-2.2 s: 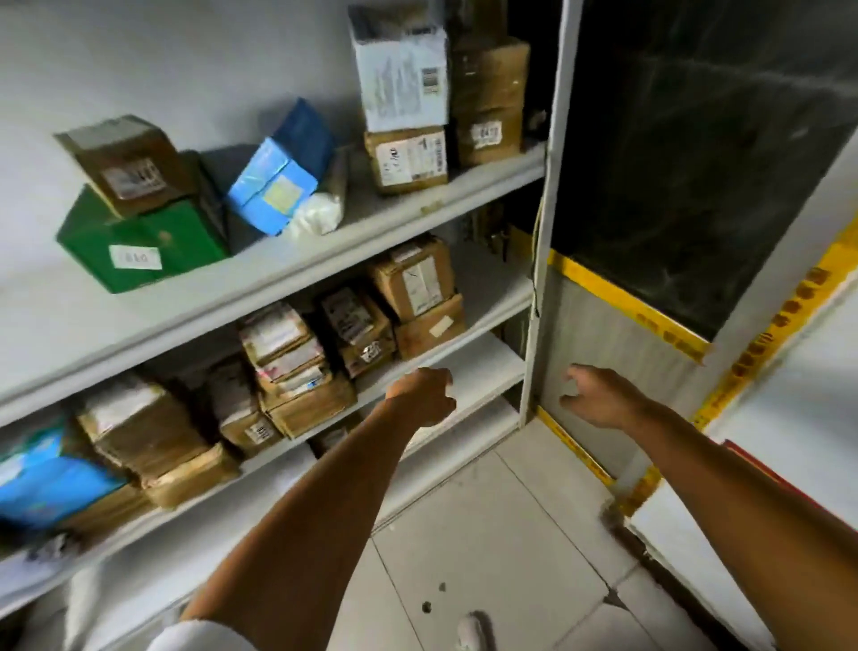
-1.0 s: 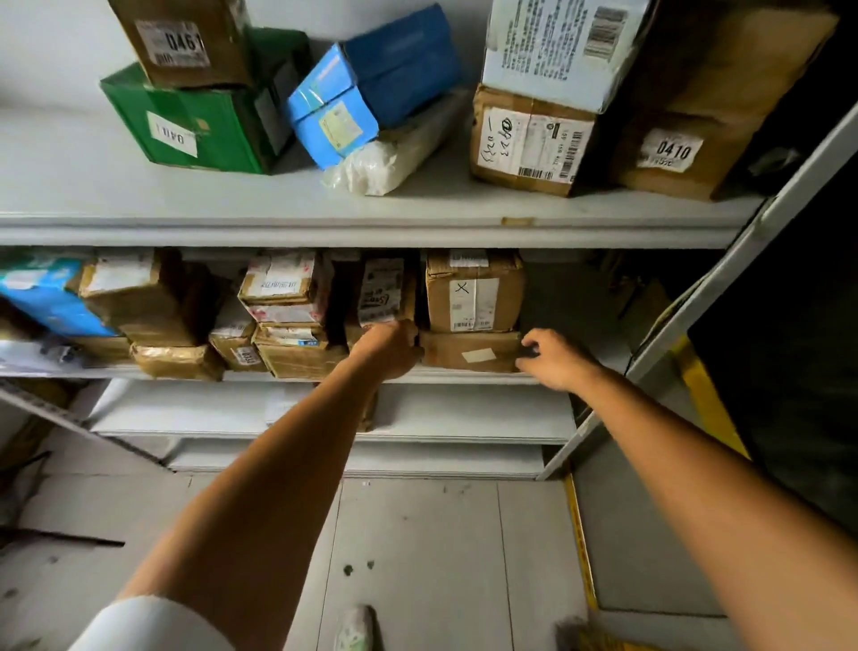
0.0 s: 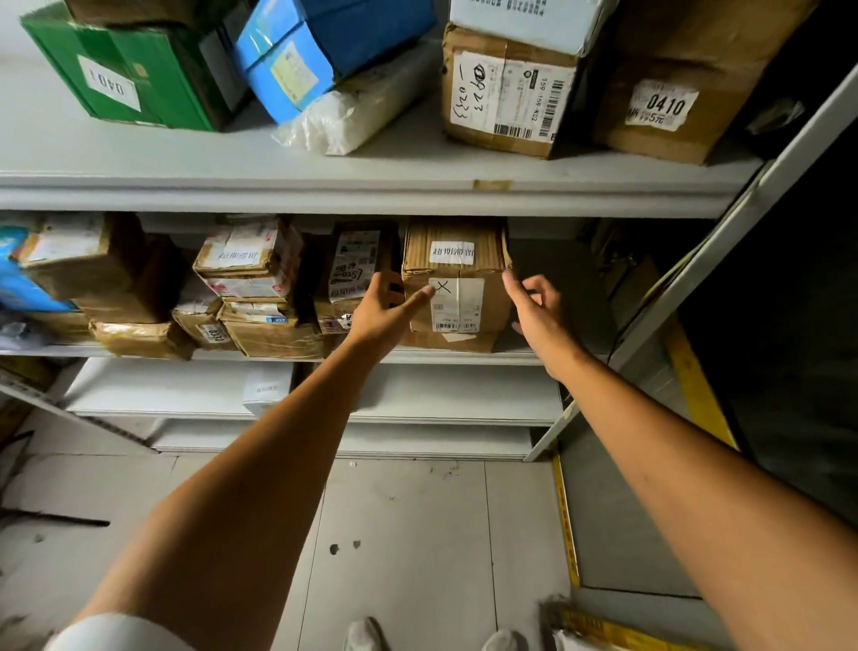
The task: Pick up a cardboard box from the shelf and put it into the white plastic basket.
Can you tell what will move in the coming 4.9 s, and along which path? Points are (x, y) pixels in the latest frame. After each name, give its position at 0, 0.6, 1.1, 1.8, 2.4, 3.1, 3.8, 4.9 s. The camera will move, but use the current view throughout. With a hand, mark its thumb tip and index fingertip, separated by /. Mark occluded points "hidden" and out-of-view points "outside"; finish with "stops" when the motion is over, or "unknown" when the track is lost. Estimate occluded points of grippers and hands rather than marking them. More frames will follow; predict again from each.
plain brown cardboard box with X-marked label: (456, 275) (460, 280) (453, 286) (540, 354) (637, 507) outside hidden hidden
left hand: (436, 290)/(409, 283) (421, 300)/(408, 294) (414, 324)/(407, 309) (476, 384)/(481, 343) (547, 518)/(562, 466) outside/(581, 640) unknown
right hand: (503, 272)/(511, 295) (502, 298)/(509, 298) (493, 324)/(505, 314) (570, 430)/(605, 403) (662, 610)/(706, 584) outside unknown

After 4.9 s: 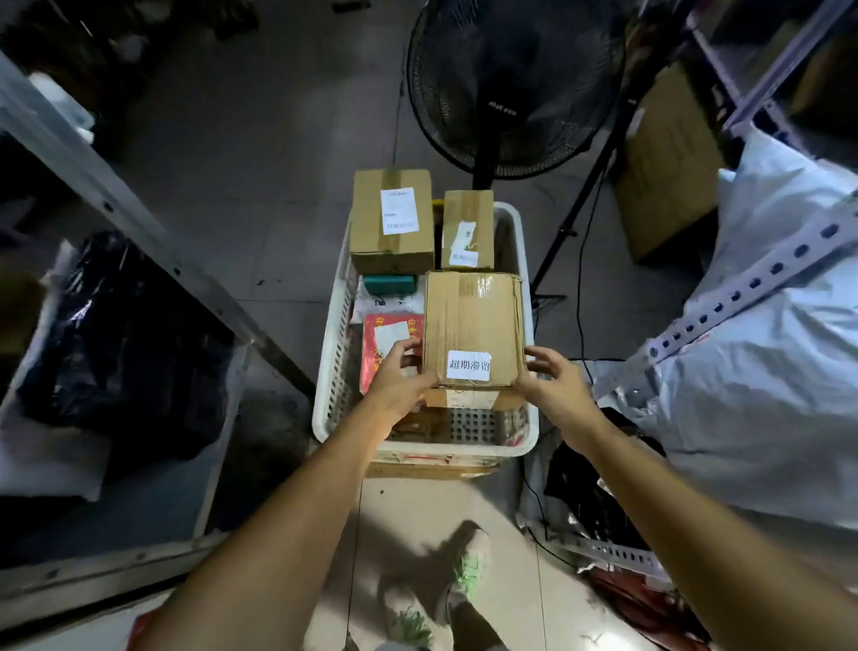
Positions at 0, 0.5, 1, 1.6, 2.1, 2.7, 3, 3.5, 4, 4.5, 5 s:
plain brown cardboard box with X-marked label: (473, 337) (482, 355) (453, 365) (476, 371) (469, 370) (475, 373) (477, 374) (474, 378) (475, 384) (475, 384) hidden
left hand: (453, 373)/(427, 343) (458, 375)/(444, 344) (426, 379)/(415, 351) (451, 384)/(438, 358) (444, 379)/(431, 353) (454, 388)/(439, 359) (448, 390)/(438, 361) (452, 382)/(445, 364) (418, 332)/(419, 321) (266, 439)/(250, 428) outside
right hand: (504, 371)/(519, 346) (514, 374)/(519, 349) (478, 381)/(487, 355) (501, 386)/(508, 359) (488, 386)/(497, 361) (500, 386)/(507, 363) (499, 388)/(502, 367) (489, 379)/(498, 366) (486, 322)/(492, 308) (352, 377)/(347, 350) outside

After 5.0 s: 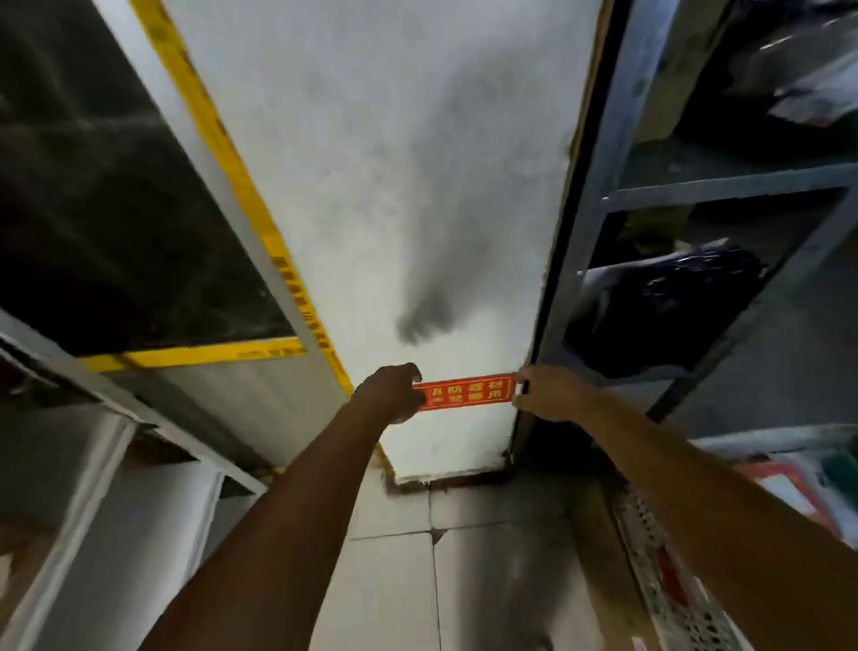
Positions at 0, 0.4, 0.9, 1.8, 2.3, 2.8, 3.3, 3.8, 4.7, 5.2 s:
cardboard box with orange print: hidden outside outside outside outside outside outside outside (11, 527) (98, 485)
left hand: (421, 396)/(419, 382) (192, 577)/(192, 551) outside outside outside outside outside outside outside (79, 564)/(29, 565)
right hand: (511, 400)/(517, 386) (296, 513)/(303, 478) outside/(38, 611) (10, 550)/(12, 537) outside outside outside outside (74, 491)/(61, 458) (158, 464)/(152, 425)

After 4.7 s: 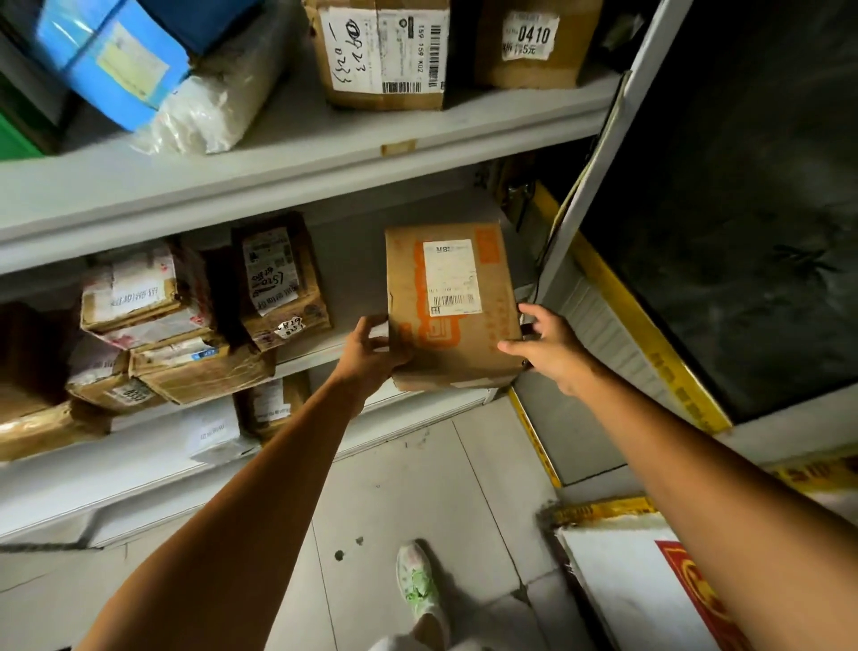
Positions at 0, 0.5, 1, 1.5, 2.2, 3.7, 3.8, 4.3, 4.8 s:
cardboard box with orange print: (452, 303) (510, 353) (553, 393) (583, 547) outside hidden hidden hidden hidden
left hand: (410, 356)/(393, 321) (462, 413)/(446, 365) (474, 425)/(480, 375) (480, 540)/(508, 479) outside unknown
right hand: (502, 345)/(518, 307) (564, 418)/(589, 373) (569, 482)/(614, 453) outside outside unknown

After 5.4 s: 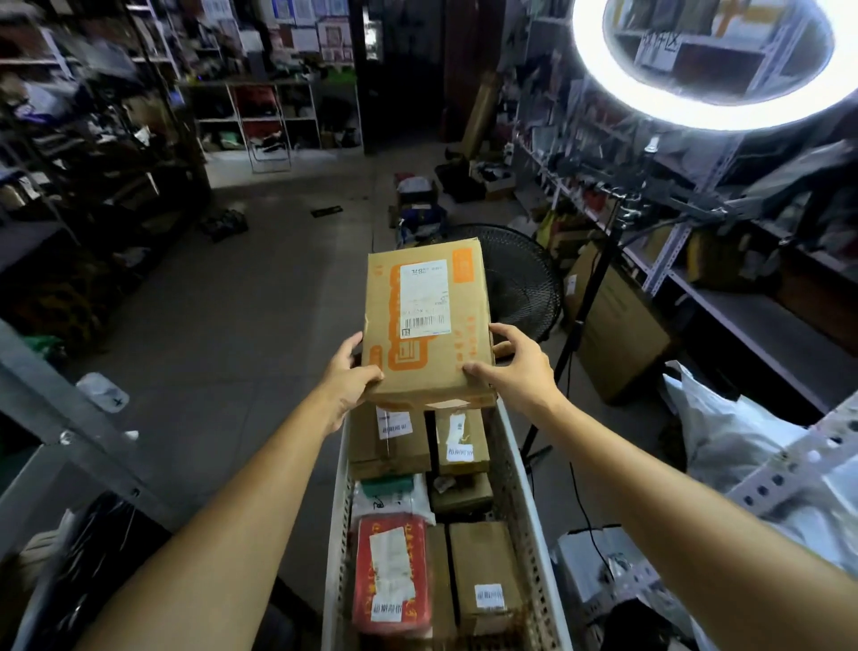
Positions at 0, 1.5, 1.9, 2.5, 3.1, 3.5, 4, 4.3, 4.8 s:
cardboard box with orange print: (428, 323) (372, 369) (286, 583) hidden hidden hidden hidden hidden hidden
left hand: (381, 374)/(363, 335) (329, 444)/(288, 391) outside unknown
right hand: (464, 364)/(486, 323) (433, 412)/(439, 367) (403, 602)/(379, 528) outside unknown

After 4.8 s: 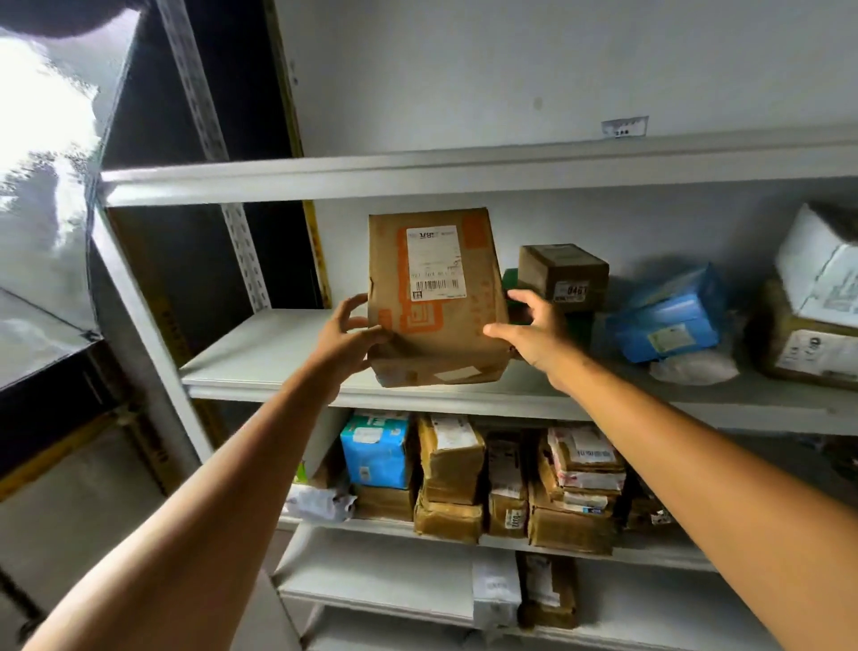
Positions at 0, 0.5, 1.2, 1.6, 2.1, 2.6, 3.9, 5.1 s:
cardboard box with orange print: (437, 295) (421, 312) (426, 328) (411, 328) stops
small cardboard box with handwritten shipping label: (649, 510) (649, 510) (649, 510) (649, 510) (649, 510) (649, 510) (748, 467) (770, 495)
left hand: (393, 334)/(373, 296) (377, 320)/(363, 301) (375, 312)/(369, 308) (374, 356)/(361, 332) (453, 486)/(448, 467) (532, 526)/(527, 506) (656, 528)/(629, 501) (698, 543)/(668, 512)
right hand: (485, 327)/(506, 291) (447, 319)/(466, 298) (451, 313)/(464, 301) (463, 354)/(471, 342) (562, 482)/(560, 463) (644, 548)/(643, 526) (706, 508)/(701, 496) (734, 535)/(723, 500)

